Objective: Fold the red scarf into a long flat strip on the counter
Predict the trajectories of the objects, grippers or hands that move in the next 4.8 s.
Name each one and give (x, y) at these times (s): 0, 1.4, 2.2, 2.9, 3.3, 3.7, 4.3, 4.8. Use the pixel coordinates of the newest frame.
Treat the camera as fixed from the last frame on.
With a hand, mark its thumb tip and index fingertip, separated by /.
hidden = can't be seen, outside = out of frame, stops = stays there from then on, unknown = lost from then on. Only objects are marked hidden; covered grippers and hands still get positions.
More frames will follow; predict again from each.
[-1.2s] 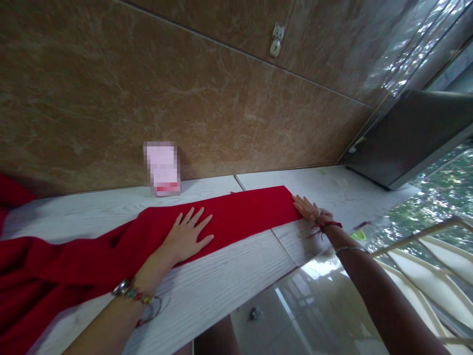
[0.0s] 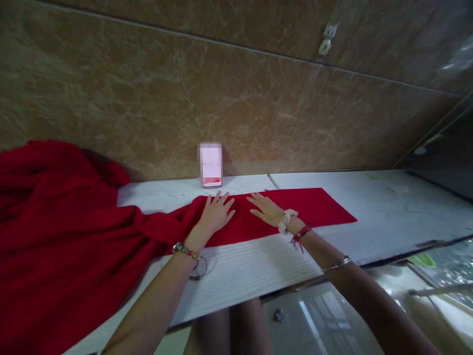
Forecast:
long red scarf: (159, 229) (152, 243) (146, 234) (158, 245) (154, 247) (150, 252) (145, 257) (152, 255)
left hand: (236, 216)/(236, 204) (236, 224)/(231, 210) (213, 226)/(207, 207) (149, 250)/(157, 216) (117, 221)/(138, 214) (107, 266)/(120, 266) (107, 257)/(102, 267) (155, 226)/(156, 222)
right hand: (254, 211)/(250, 199) (292, 211)/(289, 201) (249, 214)/(241, 204) (223, 234)/(215, 217) (221, 237)/(212, 221) (223, 241)/(214, 222) (231, 236)/(231, 239) (223, 248)/(215, 233)

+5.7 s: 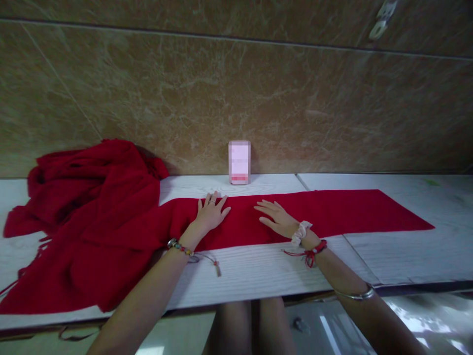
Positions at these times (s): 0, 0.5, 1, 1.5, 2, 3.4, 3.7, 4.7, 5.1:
long red scarf: (185, 217) (182, 216) (182, 216) (183, 216) (184, 217) (188, 218) (189, 219) (199, 222) (199, 223)
left hand: (228, 208)/(225, 196) (236, 239)/(240, 214) (237, 237)/(238, 237) (230, 237)/(234, 241) (248, 245)/(250, 232) unknown
right hand: (257, 221)/(251, 210) (259, 237)/(255, 209) (265, 248)/(254, 229) (265, 237)/(258, 230) unknown

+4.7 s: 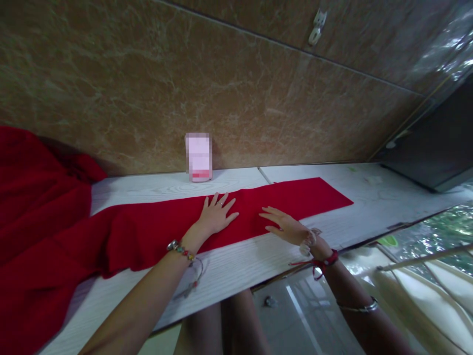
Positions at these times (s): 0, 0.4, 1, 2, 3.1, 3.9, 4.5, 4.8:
long red scarf: (152, 231) (152, 231) (156, 230) (182, 222) (173, 227) (111, 228) (126, 232) (126, 232)
left hand: (238, 213)/(234, 199) (236, 213)/(231, 199) (233, 212)/(224, 197) (233, 214)/(228, 198) (239, 221)/(236, 203) (167, 224)/(165, 208) (193, 208)/(186, 197) (187, 206)/(180, 193)
right hand: (265, 227)/(256, 216) (269, 222)/(261, 214) (268, 196)/(265, 187) (289, 191)/(284, 184) (316, 200)/(309, 194) (224, 215)/(219, 203) stops

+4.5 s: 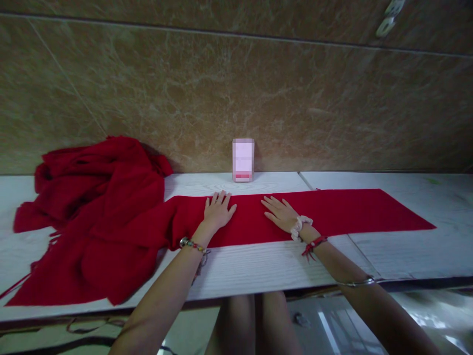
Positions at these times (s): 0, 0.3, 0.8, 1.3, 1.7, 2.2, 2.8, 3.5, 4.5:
long red scarf: (186, 217) (186, 217) (187, 217) (187, 219) (190, 216) (204, 213) (194, 219) (194, 218) (206, 217)
right hand: (265, 214)/(260, 202) (265, 214)/(260, 203) (250, 210)/(246, 200) (296, 198)/(292, 190) (304, 203)/(298, 194) (297, 212)/(291, 200) (270, 232)/(267, 213) (300, 225)/(295, 211) (303, 221)/(296, 207)

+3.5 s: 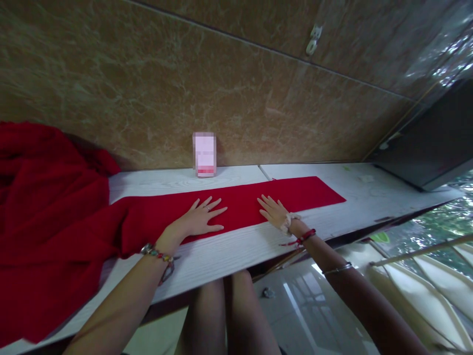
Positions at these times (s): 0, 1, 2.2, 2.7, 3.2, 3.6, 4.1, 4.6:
long red scarf: (152, 219) (167, 216) (203, 212) (198, 213) (161, 210) (158, 228) (159, 227) (162, 226)
left hand: (223, 228)/(226, 210) (218, 214)/(218, 199) unknown
right hand: (260, 211)/(256, 200) (262, 208)/(257, 196) (315, 192)/(308, 183) (292, 188)/(286, 181) (262, 212)/(254, 198) (224, 233)/(215, 230) (215, 223)/(208, 221) (220, 226)/(218, 227)

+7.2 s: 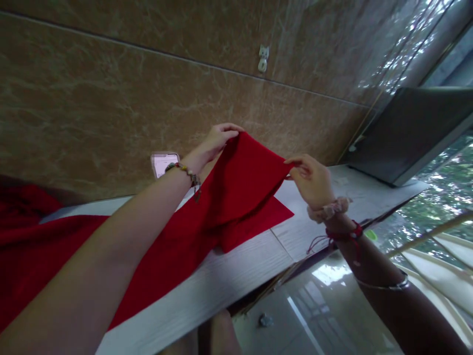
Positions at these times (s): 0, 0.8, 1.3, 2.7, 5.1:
long red scarf: (181, 242) (192, 231) (194, 228) (202, 220) (198, 224)
left hand: (237, 141)/(243, 137) (265, 189)/(272, 186) (266, 181)/(268, 176) (257, 193)/(258, 191) (262, 239)/(268, 226)
right hand: (289, 174)/(279, 170) (300, 212)/(292, 211) (304, 205)/(295, 204) (295, 217)/(286, 215) unknown

